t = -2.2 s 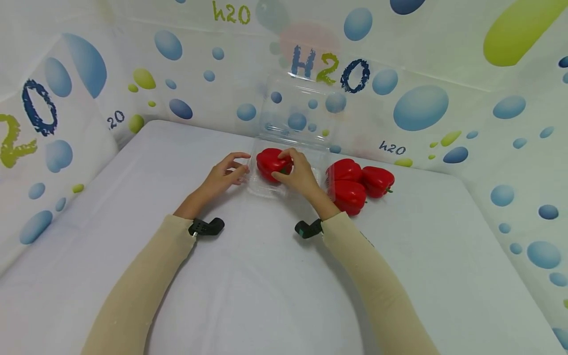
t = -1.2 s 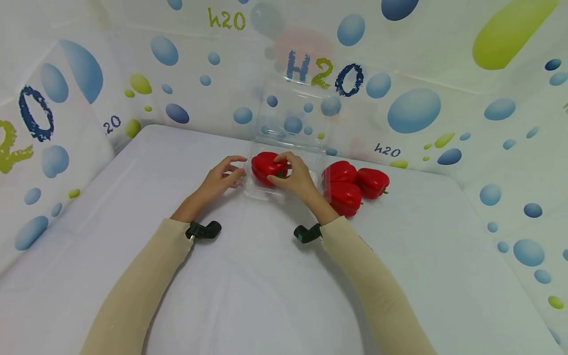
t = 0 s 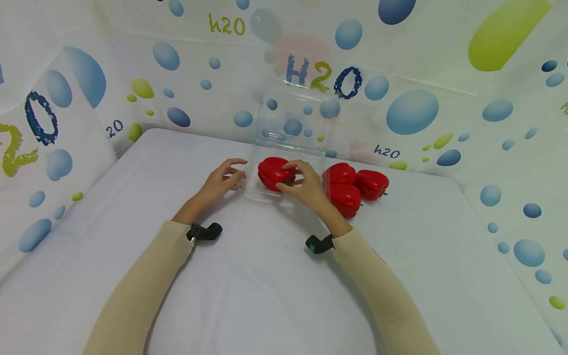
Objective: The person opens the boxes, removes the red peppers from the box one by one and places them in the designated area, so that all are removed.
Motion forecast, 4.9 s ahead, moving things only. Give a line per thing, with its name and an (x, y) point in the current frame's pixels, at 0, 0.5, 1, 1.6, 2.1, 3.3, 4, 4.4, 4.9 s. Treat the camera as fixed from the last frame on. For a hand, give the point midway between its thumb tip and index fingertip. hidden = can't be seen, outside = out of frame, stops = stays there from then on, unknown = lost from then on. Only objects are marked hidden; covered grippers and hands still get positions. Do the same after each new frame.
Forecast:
red bell pepper: (275, 174) (280, 173) (287, 173) (297, 172) (305, 171) (335, 170) (353, 171) (361, 173) (368, 176)
right hand: (275, 176) (280, 178) (288, 178) (299, 179) (308, 177) (337, 179) (356, 181) (364, 183) (370, 186)

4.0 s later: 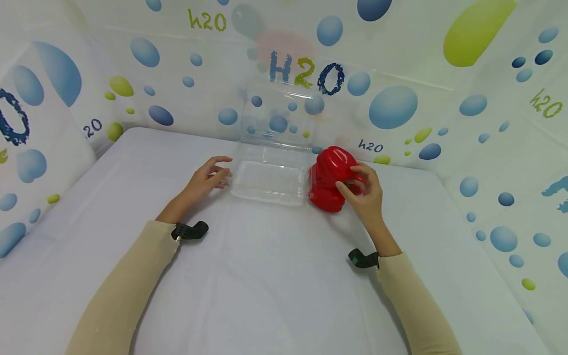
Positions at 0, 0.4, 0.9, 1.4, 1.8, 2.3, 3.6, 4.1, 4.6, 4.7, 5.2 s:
red bell pepper: (336, 167) (345, 168) (351, 171) (356, 173) (360, 175) (363, 181) (366, 191) (366, 194) stops
right hand: (340, 176) (347, 178) (353, 180) (358, 183) (363, 185) (366, 189) (370, 199) (370, 200) (370, 203) stops

